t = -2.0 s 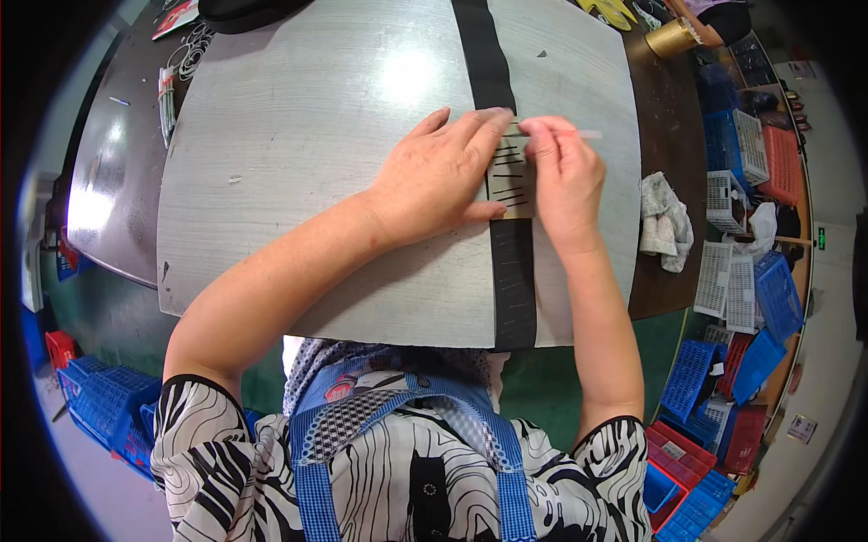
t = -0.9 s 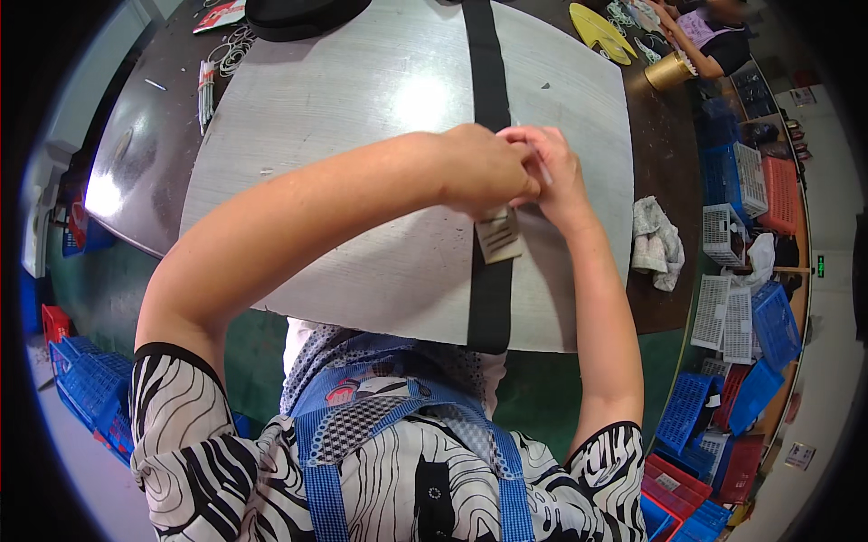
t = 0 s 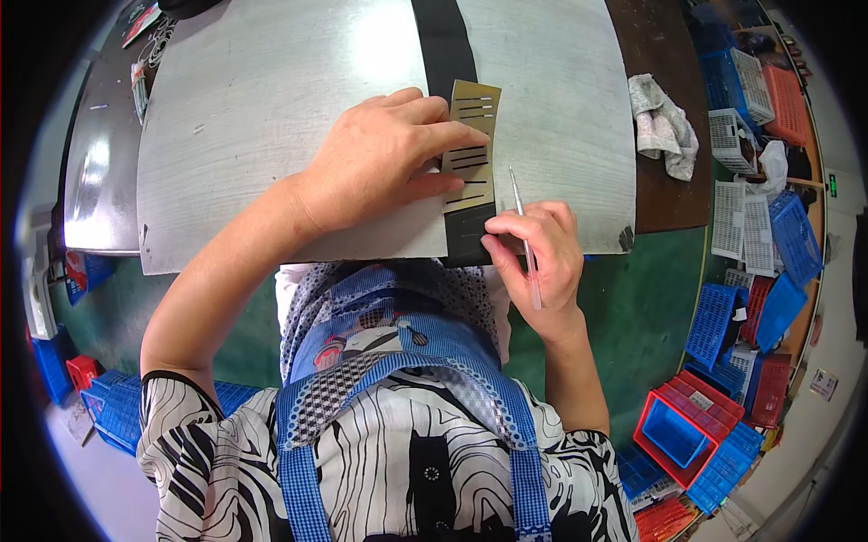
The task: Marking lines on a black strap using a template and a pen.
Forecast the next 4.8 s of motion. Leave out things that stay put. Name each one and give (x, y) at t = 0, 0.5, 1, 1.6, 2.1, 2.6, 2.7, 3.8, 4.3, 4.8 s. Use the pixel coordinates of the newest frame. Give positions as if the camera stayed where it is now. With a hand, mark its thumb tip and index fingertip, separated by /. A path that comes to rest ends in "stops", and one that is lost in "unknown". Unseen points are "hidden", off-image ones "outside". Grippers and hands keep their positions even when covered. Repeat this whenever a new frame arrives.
tan slotted template: (471, 146) (466, 155) (466, 155) (466, 155) (466, 155) (466, 155) (466, 155) (472, 174) (448, 50) (448, 57)
thin translucent marking pen: (525, 240) (527, 235) (555, 186) (547, 161) (521, 147) (537, 122) (512, 124) (575, 114) (529, 163) (513, 104)
long black strap: (457, 98) (450, 83) (450, 83) (450, 83) (450, 83) (450, 83) (450, 83) (450, 83) (456, 111) (454, 69)
left hand: (443, 175)/(482, 136) (451, 188)/(473, 149) (455, 197)/(476, 143) (459, 199)/(469, 106) (455, 201)/(466, 94) (455, 207)/(461, 90) (456, 208)/(460, 90) (456, 131)/(480, 120) (429, 70)/(451, 41) (436, 89)/(452, 63)
right hand: (484, 240)/(494, 223) (487, 219)/(485, 215) (524, 172)/(515, 172) (519, 146)/(510, 147) (490, 134)/(480, 140) (501, 107)/(495, 115) (478, 111)/(471, 119) (559, 92)/(538, 96) (494, 133)/(485, 116) (486, 89)/(473, 97)

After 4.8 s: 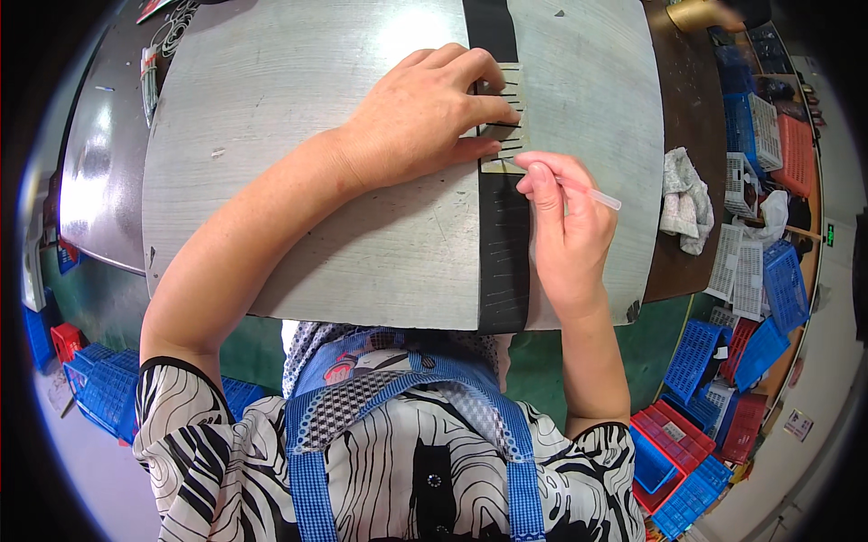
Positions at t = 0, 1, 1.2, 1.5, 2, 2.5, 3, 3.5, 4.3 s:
tan slotted template: (502, 118) (502, 118) (502, 118) (502, 118) (502, 118) (502, 118) (502, 118) (549, 130) (439, 233)
thin translucent marking pen: (563, 182) (563, 129) (563, 118) (563, 112) (582, 95) (563, 85) (542, 68) (546, 134) (544, 241)
long black strap: (503, 156) (503, 156) (503, 156) (503, 156) (503, 156) (503, 156) (503, 156) (533, 33) (497, 141)
left hand: (482, 141)/(504, 116) (494, 157)/(517, 75) (493, 157)/(514, 73) (492, 157)/(513, 72) (492, 158)/(503, 94) (485, 167)/(499, 125) (491, 166)/(497, 127) (527, 114)/(538, 103) (418, 211)/(450, 196)
right hand: (540, 162)/(523, 164) (543, 114)/(530, 120) (545, 106)/(530, 111) (539, 96)/(525, 102) (548, 82)/(536, 89) (542, 75)/(533, 84) (518, 58)/(508, 65) (582, 48)/(563, 38) (514, 263)/(518, 239)

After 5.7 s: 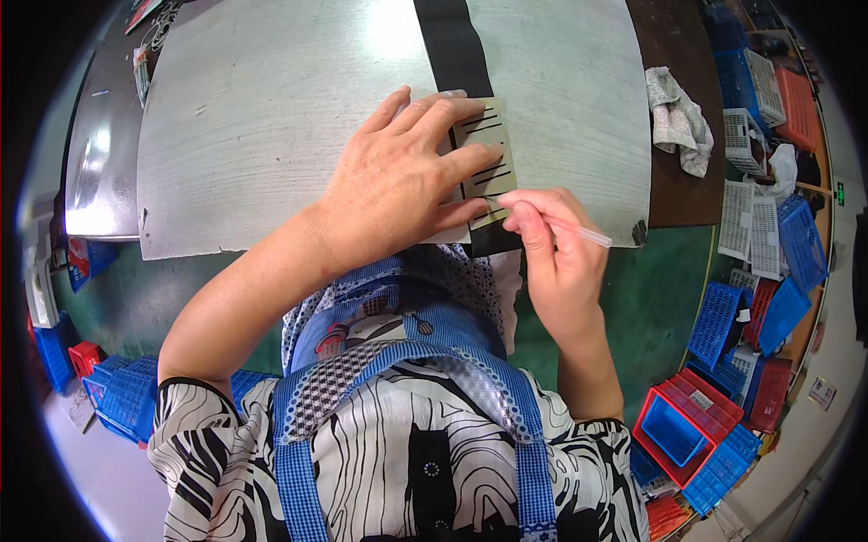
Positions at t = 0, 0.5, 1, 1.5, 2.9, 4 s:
tan slotted template: (484, 159) (484, 159) (484, 159) (484, 159) (490, 187) (465, 54)
thin translucent marking pen: (551, 221) (582, 183) (561, 171) (539, 147) (608, 133) (536, 111)
left hand: (468, 193)/(495, 148) (468, 201)/(486, 124) (466, 202)/(481, 113) (466, 204)/(482, 110) (470, 133)/(496, 125) (455, 91)/(474, 60)
right hand: (528, 204)/(518, 201) (545, 170)/(533, 170) (523, 156)/(514, 156) (505, 129)/(495, 135) (589, 110)/(562, 106) (506, 95)/(494, 94)

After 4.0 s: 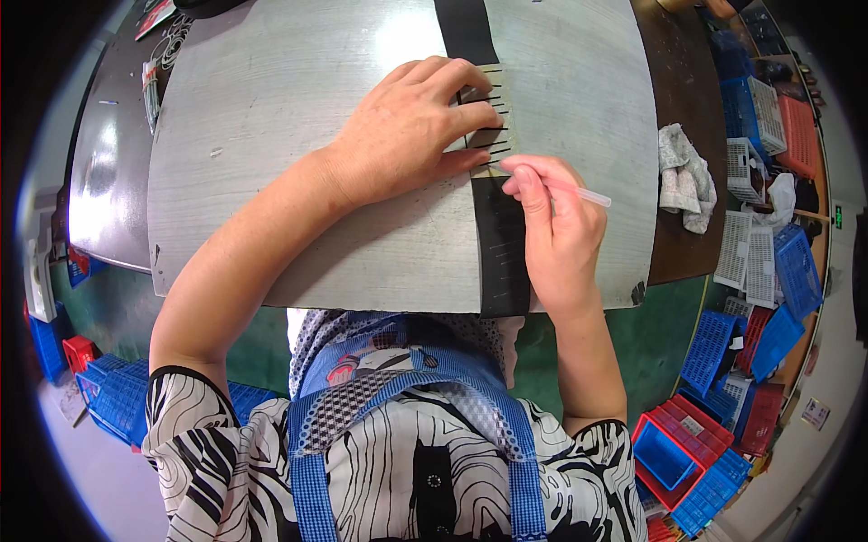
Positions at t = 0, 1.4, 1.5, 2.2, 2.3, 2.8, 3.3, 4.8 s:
tan slotted template: (488, 121) (488, 121) (488, 121) (488, 121) (488, 121) (488, 121) (482, 155) (496, 209)
thin translucent marking pen: (553, 184) (566, 104) (552, 106) (540, 82) (560, 73) (512, 67) (521, 68) (571, 292)
long black strap: (491, 142) (491, 142) (491, 142) (491, 142) (491, 142) (491, 142) (471, 103) (489, 128)
left hand: (474, 151)/(495, 120) (479, 160)/(487, 79) (479, 160)/(486, 79) (485, 161)/(483, 122) (479, 165)/(483, 124) (477, 166)/(479, 131) (467, 130)/(498, 122) (475, 244)/(501, 212)
right hand: (527, 167)/(515, 163) (536, 90)/(524, 99) (524, 93)/(510, 102) (516, 71)/(504, 81) (525, 65)/(515, 76) (489, 57)/(484, 66) (499, 84)/(484, 56) (541, 280)/(531, 263)

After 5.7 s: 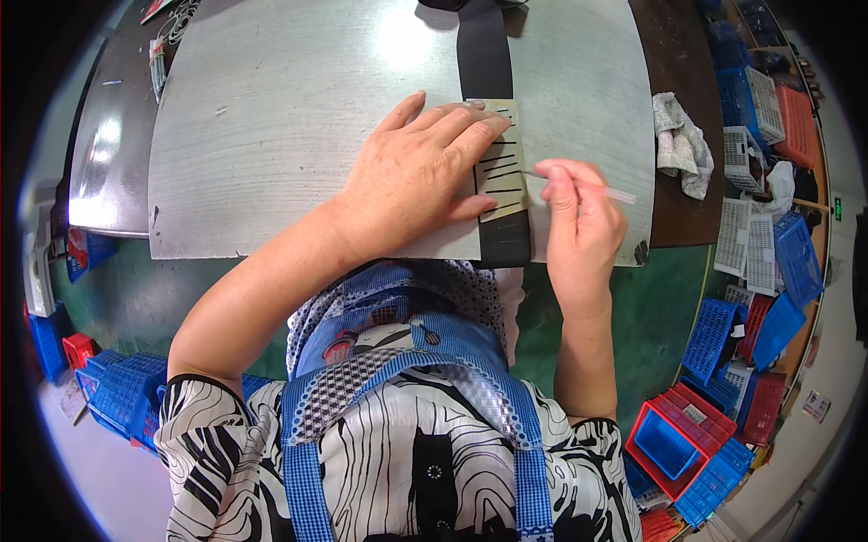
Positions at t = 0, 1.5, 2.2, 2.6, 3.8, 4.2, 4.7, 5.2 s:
tan slotted template: (498, 159) (498, 159) (498, 159) (498, 159) (498, 159) (502, 229) (487, 173) (498, 124)
thin translucent marking pen: (579, 184) (568, 134) (561, 113) hidden hidden hidden (527, 248) (542, 257)
long black strap: (487, 89) (487, 89) (487, 89) (487, 89) (532, 24) (480, 47) (453, 76) (486, 95)
left hand: (480, 197)/(509, 120) (479, 201)/(491, 158) (487, 208)/(491, 165) (489, 209)/(493, 163) (503, 259)/(520, 216) (492, 211)/(523, 192) (453, 185)/(456, 139) (477, 154)/(505, 112)
right hand: (549, 170)/(540, 170) (539, 121)/(533, 130) (531, 98)/(527, 105) (555, 77)/(549, 83) unknown

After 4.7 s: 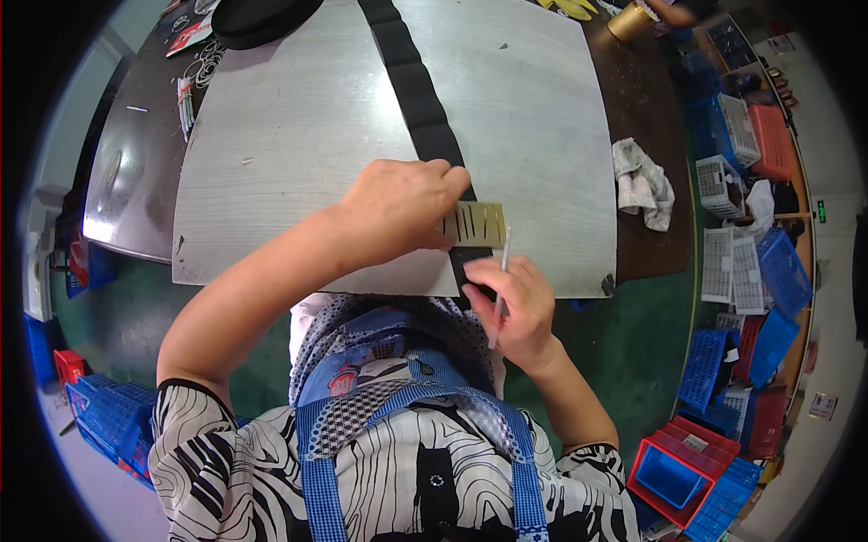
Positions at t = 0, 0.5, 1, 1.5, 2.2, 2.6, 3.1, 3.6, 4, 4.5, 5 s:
tan slotted template: (464, 225) (471, 184) (486, 201) (483, 204) (483, 204) (483, 204) (483, 204) (483, 204) (483, 204) (486, 226) (437, 235)
thin translucent marking pen: (500, 287) (516, 295) (518, 297) (540, 257) (551, 221) (546, 205) (545, 186) (523, 174) (529, 156) (518, 167) (504, 215)
long black strap: (437, 142) (465, 158) (466, 162) (463, 145) (463, 145) (463, 145) (463, 145) (463, 145) (463, 145) (463, 145) (452, 157)
left hand: (437, 237)/(439, 198) (456, 210)/(478, 173) (465, 229)/(492, 197) (465, 234)/(491, 199) (473, 240)/(486, 174) (471, 240)/(477, 167) (470, 245)/(479, 163) (471, 248)/(480, 202) (476, 250)/(476, 215) (466, 236)/(478, 222) (399, 230)/(420, 200)
right hand: (468, 285)/(475, 274) (484, 297)/(489, 284) (481, 304)/(490, 283) (508, 246)/(502, 245) (520, 213)/(513, 216) (517, 193)/(507, 200) (516, 177)/(509, 184) (493, 168)/(489, 174) (505, 150)/(502, 155) (492, 150)/(481, 148) (484, 230)/(476, 202)

